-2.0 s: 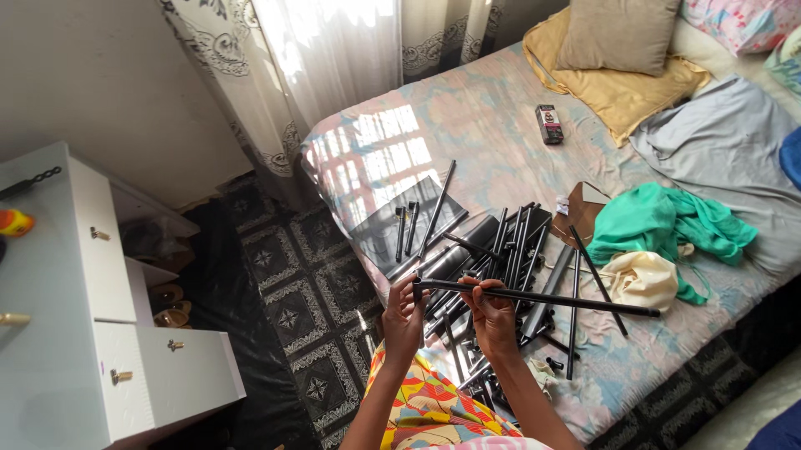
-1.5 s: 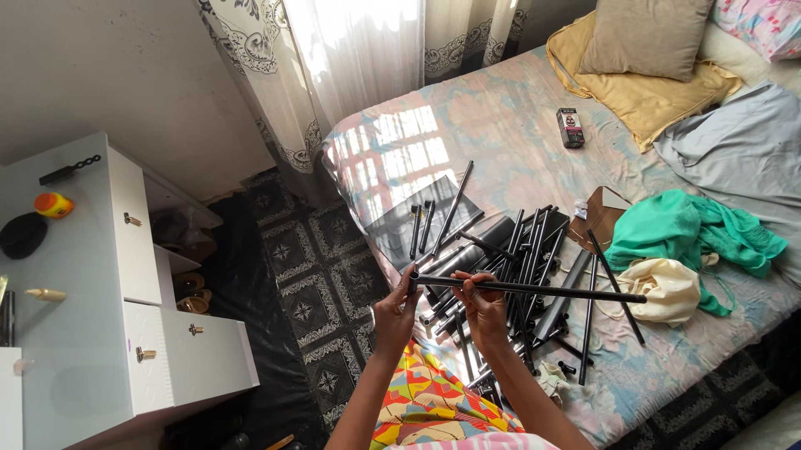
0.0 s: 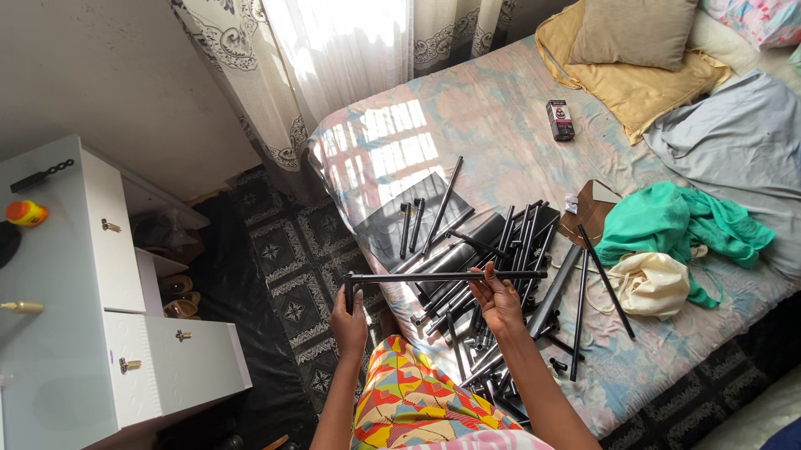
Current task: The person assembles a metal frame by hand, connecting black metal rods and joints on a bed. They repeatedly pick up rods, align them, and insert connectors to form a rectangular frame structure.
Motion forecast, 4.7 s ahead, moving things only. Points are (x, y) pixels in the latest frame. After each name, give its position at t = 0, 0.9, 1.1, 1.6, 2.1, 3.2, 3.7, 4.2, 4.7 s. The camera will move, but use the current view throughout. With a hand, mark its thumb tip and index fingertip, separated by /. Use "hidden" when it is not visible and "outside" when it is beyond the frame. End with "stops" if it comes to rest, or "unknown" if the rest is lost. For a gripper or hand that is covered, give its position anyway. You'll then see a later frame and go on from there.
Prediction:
long black rod with corner joint and short arm: (447, 276) (453, 273) (458, 277) (427, 289) (384, 291) (379, 273) (385, 285) (395, 269) (372, 264)
black plastic connector: hidden hidden hidden hidden hidden (550, 318) (543, 319) (467, 313) (440, 315)
left hand: (359, 291)/(350, 281) (364, 293)/(359, 284) (364, 298)/(356, 284) (414, 301)/(412, 292) (403, 294)/(398, 284) (395, 289)/(384, 276) (401, 301)/(392, 291) (403, 280)/(396, 261) (371, 265)/(367, 250)
right hand: (489, 270)/(487, 270) (502, 262)/(498, 263) (499, 271)/(498, 272) (452, 301)/(455, 296) (421, 320)/(426, 304) (546, 315)/(553, 302) (545, 310)/(548, 317) (467, 315)/(467, 309) (443, 335)/(441, 313)

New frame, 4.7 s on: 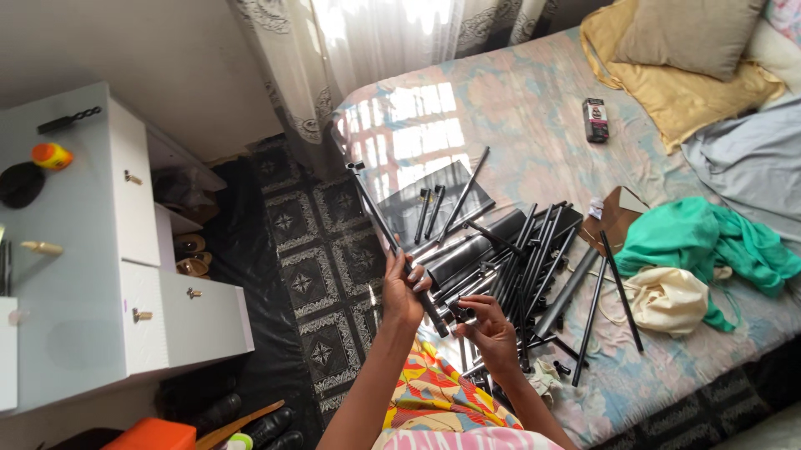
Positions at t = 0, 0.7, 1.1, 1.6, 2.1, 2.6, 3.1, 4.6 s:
long black rod with corner joint and short arm: (398, 250) (388, 253) (386, 254) (378, 252) (393, 249) (383, 254) (377, 255) (389, 231)
black plastic connector: (459, 309) (455, 312) (457, 319) (449, 326) (446, 337) (458, 332) (463, 333) (424, 332)
left hand: (397, 251)/(394, 235) (386, 249)/(385, 238) (381, 249)/(384, 246) (373, 247)/(371, 236) (386, 243)/(390, 226) (376, 249)/(386, 240) (369, 254)/(386, 245) (383, 230)/(400, 220)
right hand: (460, 328)/(461, 307) (475, 316)/(465, 310) (470, 328)/(455, 310) (451, 335)/(446, 320) (447, 345)/(445, 329) (447, 339)/(452, 314) (451, 327)/(453, 316) (445, 318)/(408, 315)

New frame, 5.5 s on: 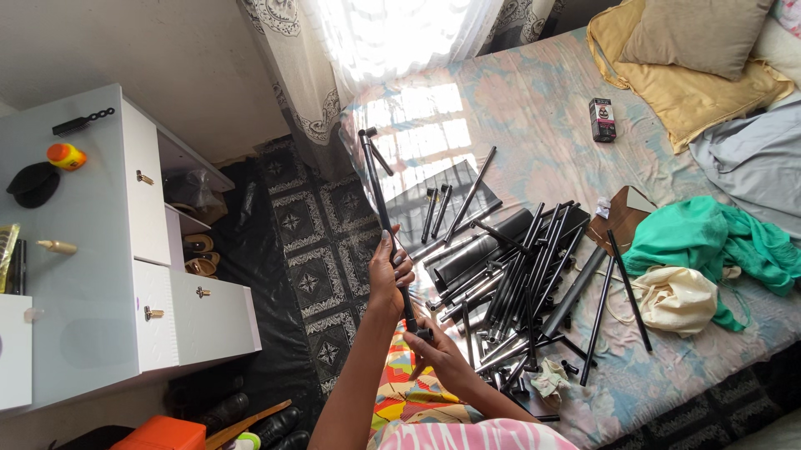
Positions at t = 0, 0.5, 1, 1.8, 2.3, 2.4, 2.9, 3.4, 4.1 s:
long black rod with corner joint and short arm: (387, 231) (386, 242) (385, 251) (353, 217) (369, 209) (374, 210) (416, 207) (422, 204) (451, 224)
black plastic connector: (419, 331) (418, 335) (412, 335) (381, 275) (388, 263) (393, 266) (420, 273) hidden hidden
short black rod: (442, 212) (442, 212) (442, 212) (442, 212) (436, 230) (438, 223) (438, 236) (439, 242) (488, 269)
left hand: (384, 234)/(399, 226) (378, 237)/(392, 230) (377, 243)/(394, 238) (362, 221)/(369, 222) (380, 216)/(386, 220) (384, 219)/(388, 221) (434, 220)/(432, 223) (443, 220)/(438, 217) (470, 239)/(469, 239)
right hand: (409, 332)/(408, 333) (434, 315)/(411, 331) (423, 315)/(403, 335) (431, 249)/(434, 253) (436, 221)/(446, 221) (439, 218)/(439, 216) (435, 231)/(432, 242) (448, 238)/(444, 258) (470, 254)/(466, 254)

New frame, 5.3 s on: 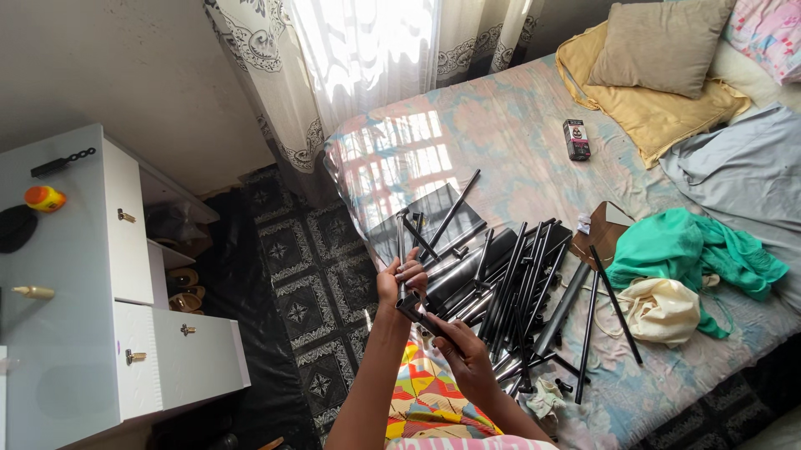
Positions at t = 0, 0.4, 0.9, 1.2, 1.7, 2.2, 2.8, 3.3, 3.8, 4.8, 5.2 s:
long black rod with corner joint and short arm: (403, 260) (395, 259) (409, 258) (392, 254) (388, 235) (420, 217) (402, 244) (410, 232) (383, 274) (381, 259) (383, 263)
black plastic connector: (408, 304) (407, 309) (411, 311) (404, 293) (377, 300) (383, 312) (392, 316) (392, 319) (410, 369) (435, 360) (404, 371)
short black rod: (436, 329) (434, 337) (427, 343) (433, 323) (425, 328) (421, 338) (429, 331) (427, 333) (449, 362) (462, 337) (438, 365)
left hand: (398, 254)/(415, 248) (390, 253)/(405, 248) (408, 246)/(420, 249) (392, 255)/(404, 262) (375, 253)/(393, 248) (392, 254)/(417, 237) (390, 270)/(406, 260) (397, 268)/(412, 256) (380, 251)/(380, 242) (371, 248)/(368, 228) (379, 248)/(380, 232)
right hand: (436, 342)/(431, 315) (433, 349)/(429, 321) (428, 351)/(419, 336) (438, 335)/(431, 311) (490, 308)/(449, 314) (435, 333)/(432, 343) (438, 337)/(431, 328) (440, 337)/(431, 338) (465, 339)/(469, 356) (475, 300)/(472, 320) (467, 313)/(461, 328)

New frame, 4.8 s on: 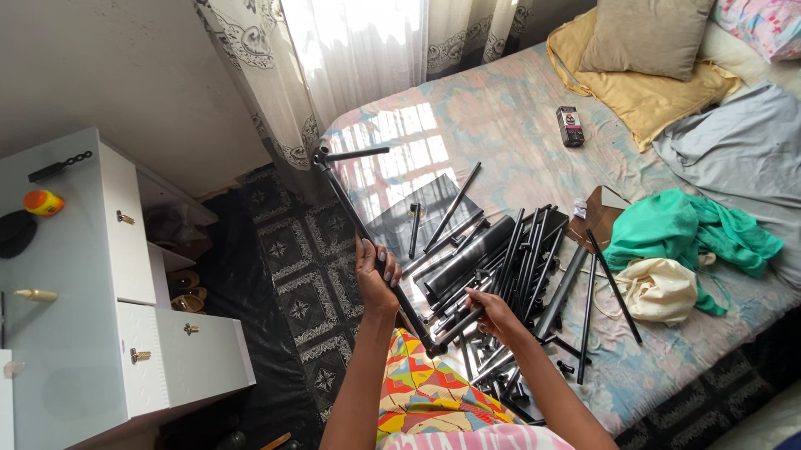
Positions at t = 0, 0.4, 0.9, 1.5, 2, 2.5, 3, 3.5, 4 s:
long black rod with corner joint and short arm: (376, 252) (378, 257) (389, 271) (412, 283) (413, 270) (412, 272) (400, 292) (389, 297) (382, 300)
black plastic connector: (434, 350) (404, 363) (373, 376) (422, 380) (437, 391) (411, 368) (407, 393) (404, 395) (387, 395)
short black rod: (461, 326) (438, 354) (398, 381) hidden hidden (398, 337) (392, 366) hidden hidden
left hand: (365, 242)/(360, 222) (373, 242)/(374, 226) (387, 252)/(395, 236) (411, 262)/(409, 247) (408, 198)/(397, 180) (416, 210)/(408, 179) (400, 221)/(394, 196) (386, 228)/(378, 206) (383, 252)/(393, 255)
right hand: (471, 289)/(470, 309) (464, 303)/(459, 318) (473, 294)/(464, 307) (407, 336)/(401, 333) (408, 356)/(401, 359) (416, 338)/(408, 336) (447, 343)/(443, 340) (456, 381)/(453, 377) (470, 381)/(467, 382)

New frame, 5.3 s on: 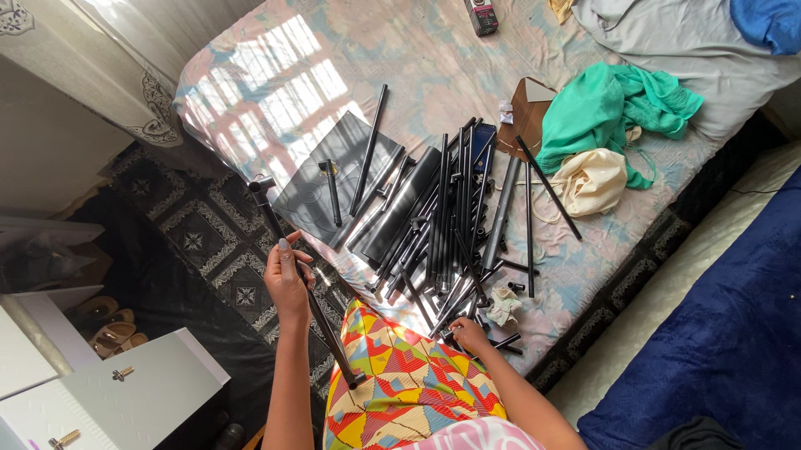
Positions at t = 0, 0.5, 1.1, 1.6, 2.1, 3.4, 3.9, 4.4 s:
long black rod with corner joint and short arm: (304, 284) (313, 282) (315, 290) (308, 290) (301, 294) (268, 285) (261, 261) (308, 300)
black plastic connector: (355, 381) (411, 356) (411, 359) (402, 365) (386, 382) hidden (307, 310) hidden
short black rod: hidden (416, 332) (418, 334) (405, 344) (387, 362) (310, 331) (286, 301) hidden
long plain black rod: (368, 149) (368, 149) (368, 149) (368, 149) (368, 149) (369, 155) (351, 134) (432, 172)
left hand: (284, 243)/(301, 236) (255, 245)/(276, 230) (254, 252)/(272, 235) (251, 249)/(267, 233) (252, 247)/(269, 233) (238, 247)/(211, 245) (237, 230)/(207, 218) (311, 231)/(279, 197)
right hand: (448, 325)/(447, 326) (438, 308)/(434, 317) (408, 293)/(404, 311) (418, 312)/(411, 313) (444, 313)/(440, 306) (365, 193)/(374, 201) (355, 181)/(358, 179) (402, 186)/(390, 187)

